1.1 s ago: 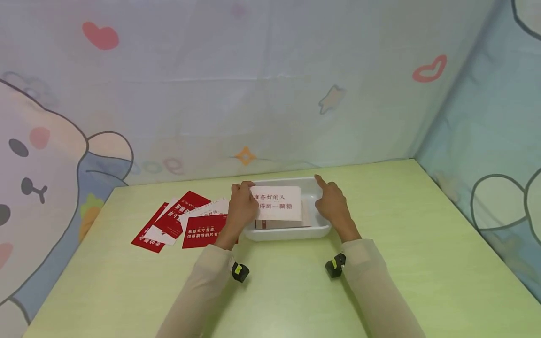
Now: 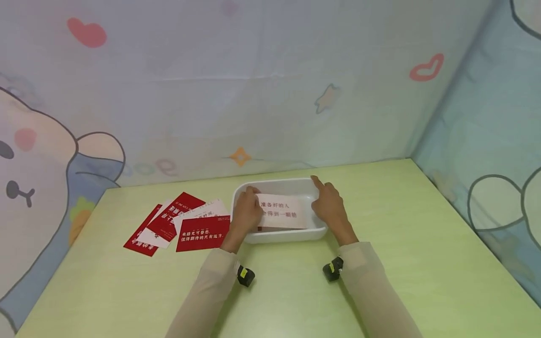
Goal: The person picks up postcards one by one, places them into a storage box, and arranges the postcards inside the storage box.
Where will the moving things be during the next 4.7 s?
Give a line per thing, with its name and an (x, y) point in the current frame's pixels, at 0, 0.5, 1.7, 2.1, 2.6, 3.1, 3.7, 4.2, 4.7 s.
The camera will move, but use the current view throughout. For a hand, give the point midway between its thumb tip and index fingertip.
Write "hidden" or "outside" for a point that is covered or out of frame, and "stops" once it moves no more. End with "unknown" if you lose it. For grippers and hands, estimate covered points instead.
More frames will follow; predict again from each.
left hand: (266, 195) (271, 193) (277, 205) (276, 206) (276, 207) (277, 207) (276, 208) (275, 206) (276, 198)

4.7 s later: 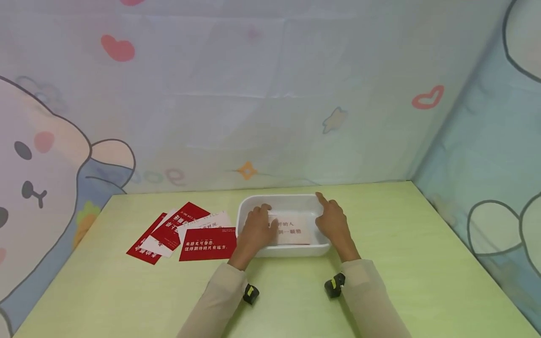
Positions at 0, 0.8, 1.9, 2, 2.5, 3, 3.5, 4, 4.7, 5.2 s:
left hand: (280, 210) (276, 204) (249, 200) (247, 201) (240, 206) (231, 216) (223, 222) (221, 225) (217, 224) (215, 225)

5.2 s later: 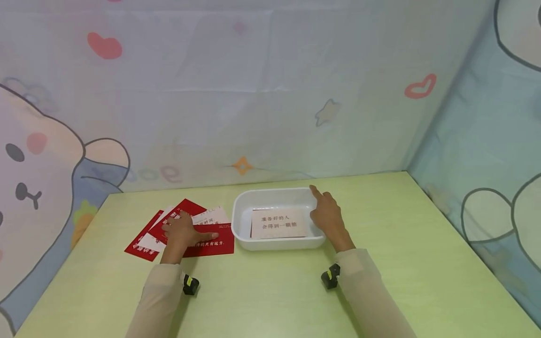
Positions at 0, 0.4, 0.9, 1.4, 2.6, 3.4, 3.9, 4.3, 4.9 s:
red postcard with white text: (206, 239) (206, 239) (207, 237) (206, 234) (202, 224) (201, 219) (206, 219) (211, 218) (221, 214)
left hand: (212, 221) (212, 221) (216, 222) (217, 219) (204, 211) (202, 211) (207, 209) (212, 205) (221, 201)

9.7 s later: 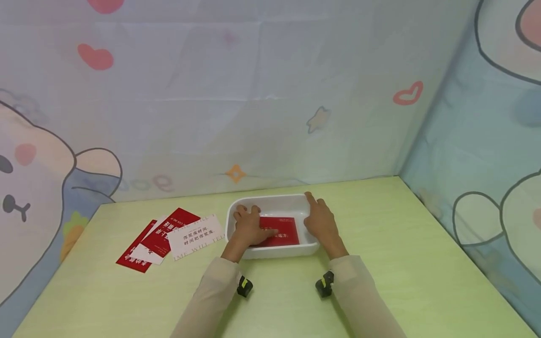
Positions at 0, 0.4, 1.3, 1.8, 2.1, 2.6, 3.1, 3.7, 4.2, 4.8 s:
left hand: (275, 216) (274, 216) (274, 217) (275, 217) (274, 214) (273, 211) (272, 208) (263, 202) (255, 201) (239, 198)

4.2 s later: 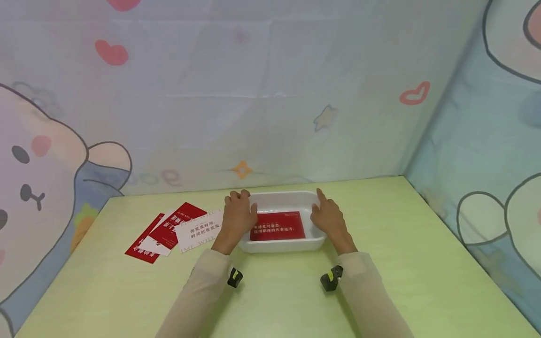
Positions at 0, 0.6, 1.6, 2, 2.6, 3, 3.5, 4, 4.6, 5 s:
left hand: (261, 197) (245, 194) (226, 202) (220, 210) (215, 215) (214, 220) (214, 223) stops

